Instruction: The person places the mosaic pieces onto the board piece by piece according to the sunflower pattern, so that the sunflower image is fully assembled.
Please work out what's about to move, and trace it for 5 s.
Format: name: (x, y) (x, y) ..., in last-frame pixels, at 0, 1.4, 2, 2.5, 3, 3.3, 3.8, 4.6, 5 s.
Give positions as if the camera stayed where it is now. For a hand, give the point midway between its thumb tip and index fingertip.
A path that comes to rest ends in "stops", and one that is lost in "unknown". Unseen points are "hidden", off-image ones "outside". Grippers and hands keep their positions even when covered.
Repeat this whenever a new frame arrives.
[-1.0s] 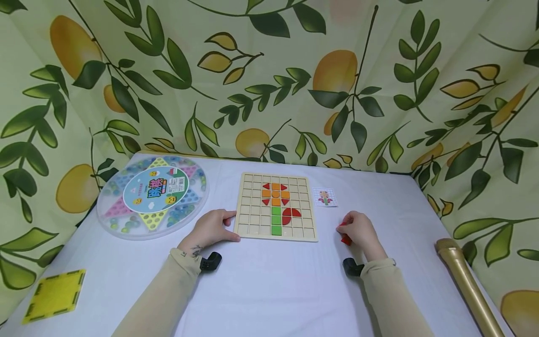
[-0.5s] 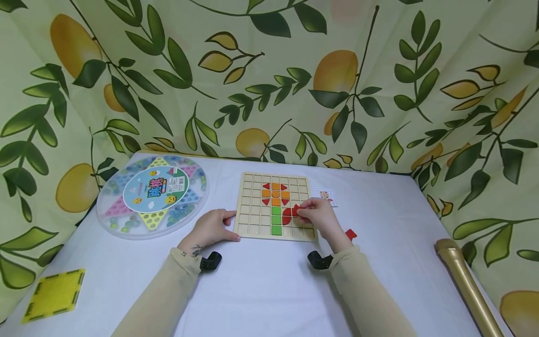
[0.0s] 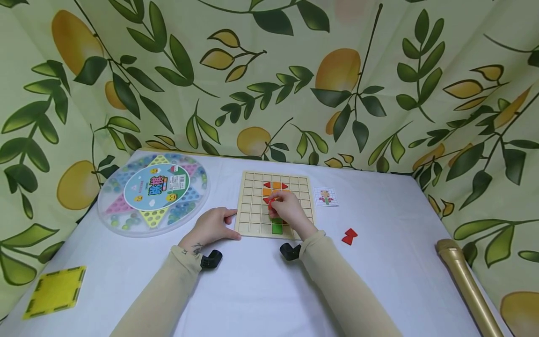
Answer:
red quarter-circle mosaic piece: (351, 233) (351, 233) (351, 233) (351, 233) (351, 233) (349, 231) (327, 221) (287, 203) (263, 204)
right hand: (272, 203) (270, 210) (270, 210) (282, 200) (347, 215) (354, 234) (353, 236) (291, 209) (264, 204)

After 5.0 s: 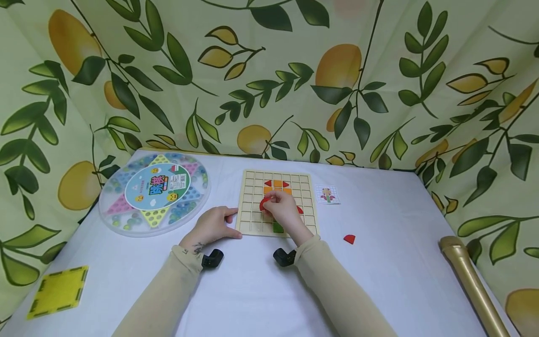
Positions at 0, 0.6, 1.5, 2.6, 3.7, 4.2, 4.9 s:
red quarter-circle mosaic piece: (349, 239) (349, 239) (349, 239) (349, 239) (350, 239) (310, 207) (268, 214)
right hand: (265, 203) (260, 204) (260, 207) (276, 206) (354, 244) (310, 212) (268, 215)

